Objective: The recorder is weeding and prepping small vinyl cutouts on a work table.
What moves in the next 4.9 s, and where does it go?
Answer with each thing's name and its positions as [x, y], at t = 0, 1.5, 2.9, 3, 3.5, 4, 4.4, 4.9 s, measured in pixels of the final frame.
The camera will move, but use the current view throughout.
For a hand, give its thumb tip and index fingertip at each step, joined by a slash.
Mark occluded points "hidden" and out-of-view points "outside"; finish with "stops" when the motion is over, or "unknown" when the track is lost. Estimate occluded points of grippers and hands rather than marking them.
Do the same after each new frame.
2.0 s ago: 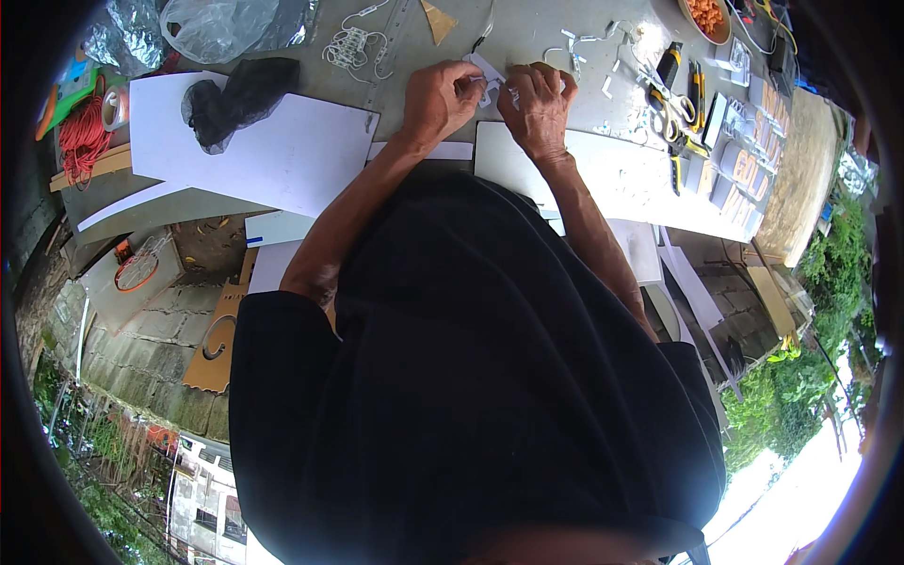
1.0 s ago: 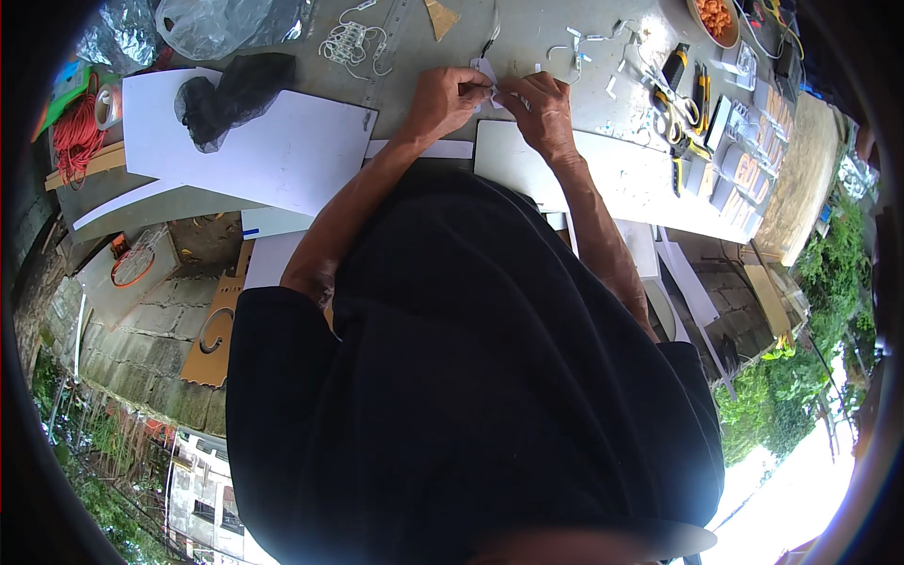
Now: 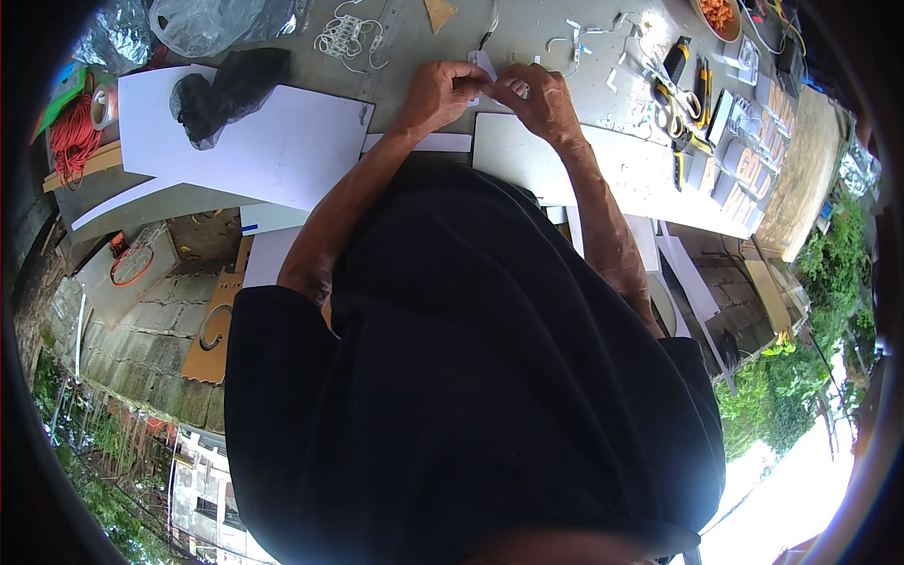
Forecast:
long wavy white LED strip: [562, 42] [562, 42] [566, 68] stops
right hand: [493, 88]/[500, 84] [521, 77]/[525, 77] [506, 92]/[512, 89] [505, 94]/[513, 90] [505, 91]/[512, 87] [504, 96]/[512, 91] [505, 94]/[512, 90] [511, 95]/[512, 85]

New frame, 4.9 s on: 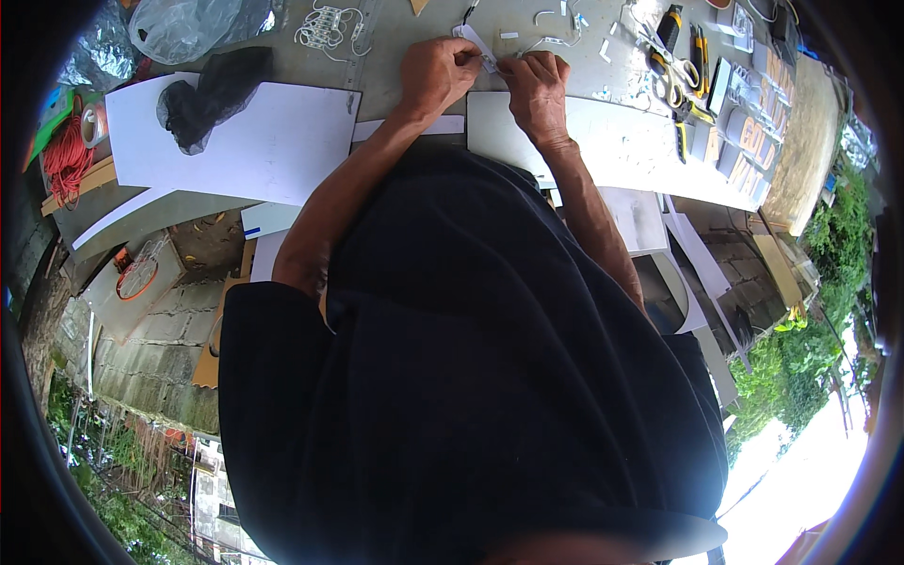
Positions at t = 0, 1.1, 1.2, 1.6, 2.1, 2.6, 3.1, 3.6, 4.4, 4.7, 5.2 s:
long wavy white LED strip: [551, 41] [552, 41] [553, 41] [551, 41] [553, 41] [553, 41] [553, 41] [551, 42] [550, 41] [551, 39] [516, 36]
right hand: [502, 73]/[502, 63] [498, 69]/[506, 68] [497, 70]/[505, 65] [499, 73]/[504, 62] [500, 71]/[502, 62] [501, 71]/[502, 65] [498, 70]/[499, 65] [495, 74]/[500, 58] [492, 77]/[479, 50] [508, 77]/[504, 56] [523, 43]/[510, 26]

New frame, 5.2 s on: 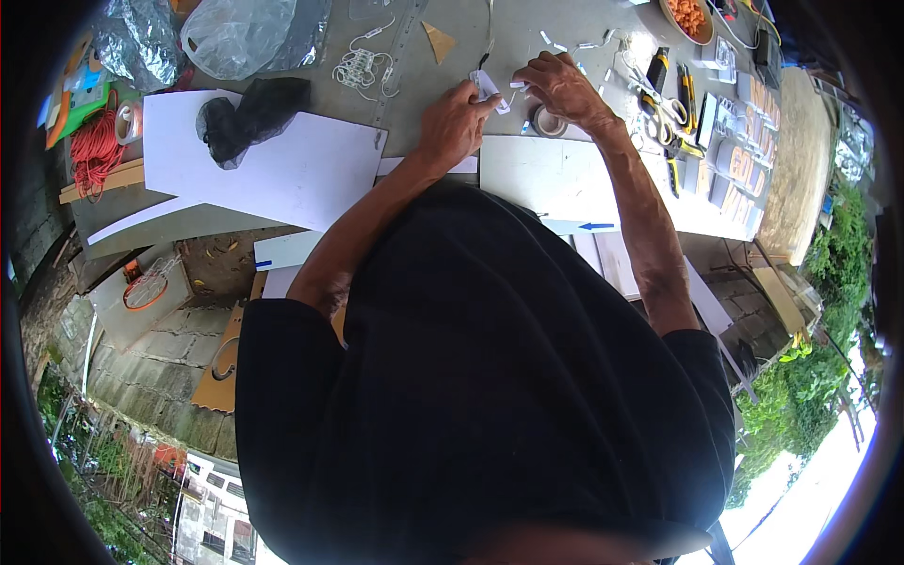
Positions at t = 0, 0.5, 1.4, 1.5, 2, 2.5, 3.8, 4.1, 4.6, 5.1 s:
small white letter cutout with wire: [489, 90] [487, 85] [486, 113] stops
cream-handled scissors: [655, 99] [655, 99] [655, 99] [655, 99] [658, 98] [661, 105] [546, 146] [532, 142] [519, 129] [518, 126]
long wavy white LED strip: [523, 85] [530, 72] [527, 84] [538, 71] [536, 73] [536, 71] [537, 64] stops
left hand: [483, 116]/[501, 99] [487, 113]/[497, 102] [502, 102]/[501, 97] [493, 102]/[492, 96] [494, 102]/[495, 93] [494, 95]/[496, 94] stops
right hand: [529, 91]/[518, 76] [494, 74]/[478, 62] [540, 75]/[522, 68] [572, 70]/[561, 55] [665, 124]/[672, 106] [653, 131]/[664, 117] [562, 183]/[547, 184] [539, 175]/[532, 181] [525, 154]/[519, 169] [525, 150]/[515, 165]

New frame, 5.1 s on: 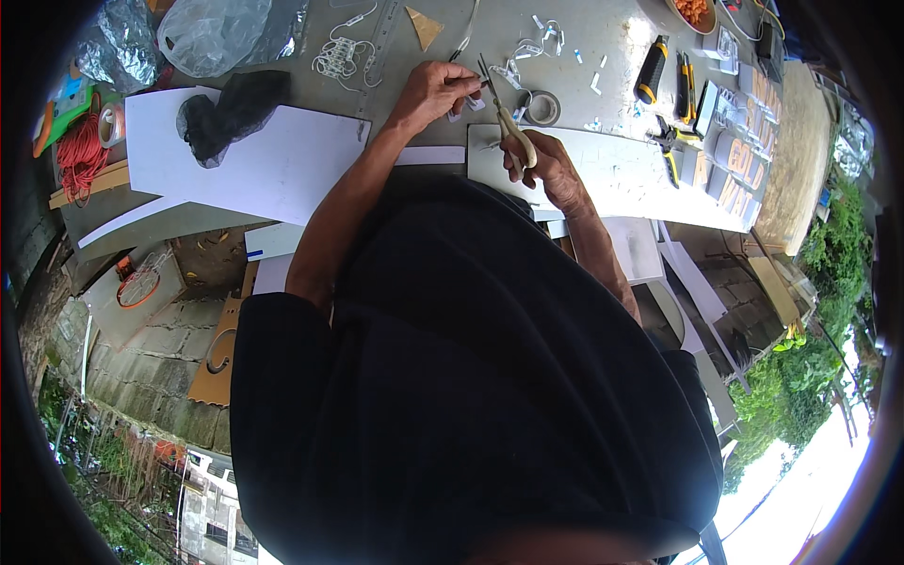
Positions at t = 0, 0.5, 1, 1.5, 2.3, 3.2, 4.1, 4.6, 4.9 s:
small white letter cutout with wire: [473, 102] [473, 102] [459, 89] [458, 90] [451, 96] [455, 97] [452, 102] [453, 91] [455, 88]
cream-handled scissors: [506, 119] [518, 114] [622, 87] [614, 88] stops
long wavy white LED strip: [523, 49] [525, 49] [525, 49] [535, 53] [542, 45] stops
left hand: [477, 81]/[480, 86] [480, 83]/[482, 86] [454, 101]/[441, 73] [447, 107]/[437, 83] [441, 99]/[437, 86] stops
right hand: [514, 140]/[505, 156] [521, 144]/[513, 144] [556, 101]/[567, 95] [584, 63]/[585, 61] [453, 78]/[449, 74] [470, 77]/[449, 72] [453, 85]/[453, 80] [473, 77]/[466, 69] [478, 113]/[480, 92]

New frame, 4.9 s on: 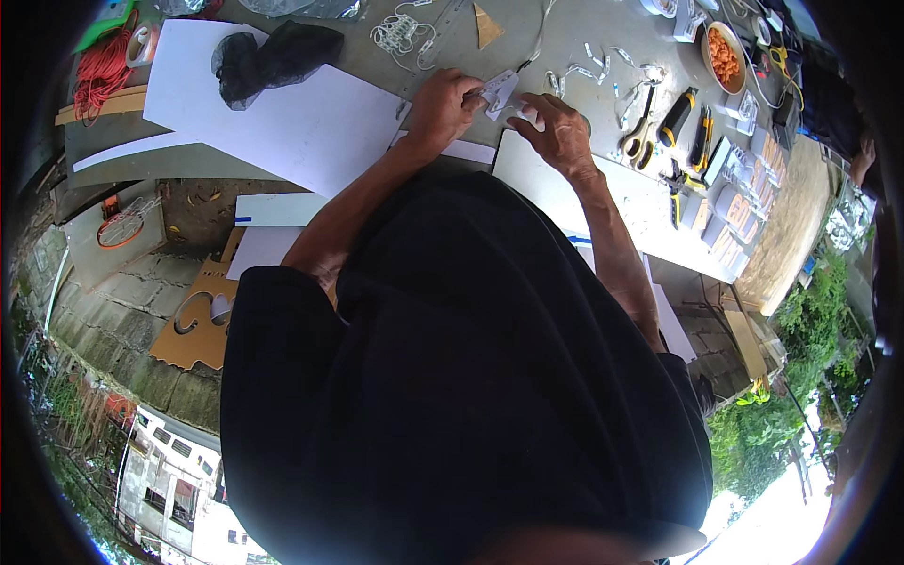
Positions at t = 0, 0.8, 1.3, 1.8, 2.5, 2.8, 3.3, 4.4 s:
short white LED strip piece: hidden [519, 97] [515, 100] [517, 98] [511, 98] [503, 104] [505, 106] [500, 99]
left hand: [480, 102]/[480, 87] [485, 104]/[496, 88] [480, 102]/[494, 96] [483, 99]/[489, 81] [501, 101]/[498, 93] [495, 104]/[497, 105] [494, 107]/[497, 102] [480, 125]/[484, 96]
right hand: [514, 120]/[520, 101] [521, 104]/[519, 94] [520, 107]/[518, 97] [522, 105]/[521, 95] [518, 102]/[518, 85] [508, 111]/[512, 104] [541, 90]/[536, 82] [511, 95]/[511, 97]

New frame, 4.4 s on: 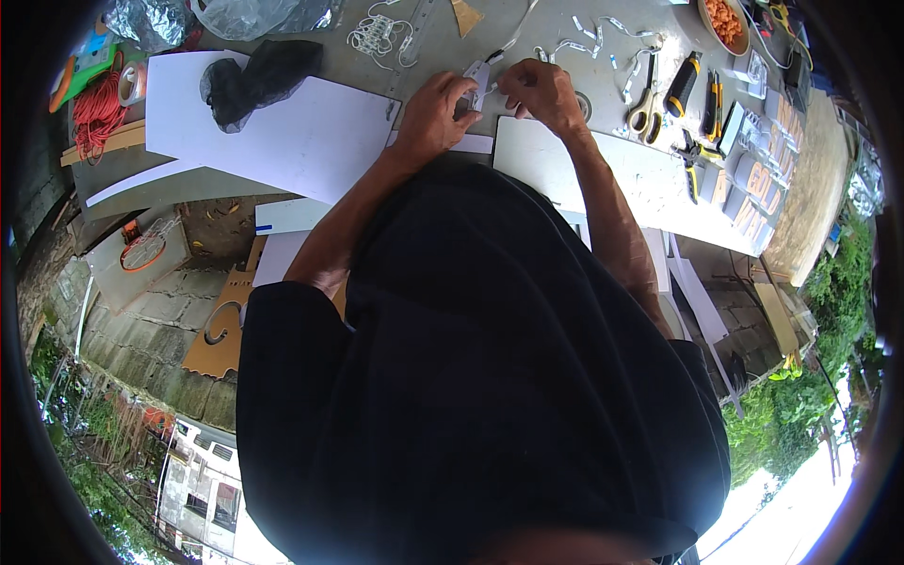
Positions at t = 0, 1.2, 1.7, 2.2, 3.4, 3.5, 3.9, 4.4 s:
short white LED strip piece: [493, 85] [492, 76] [494, 74] [494, 76] [482, 68] stops
left hand: [476, 114]/[475, 84] [481, 85]/[482, 82] [488, 86]/[483, 80] [489, 88]/[482, 85] [475, 87]/[475, 64] stops
right hand: [503, 80]/[505, 81] [499, 72]/[490, 70] [504, 69]/[491, 65] [514, 69]/[500, 68] [496, 67]/[488, 62] stops

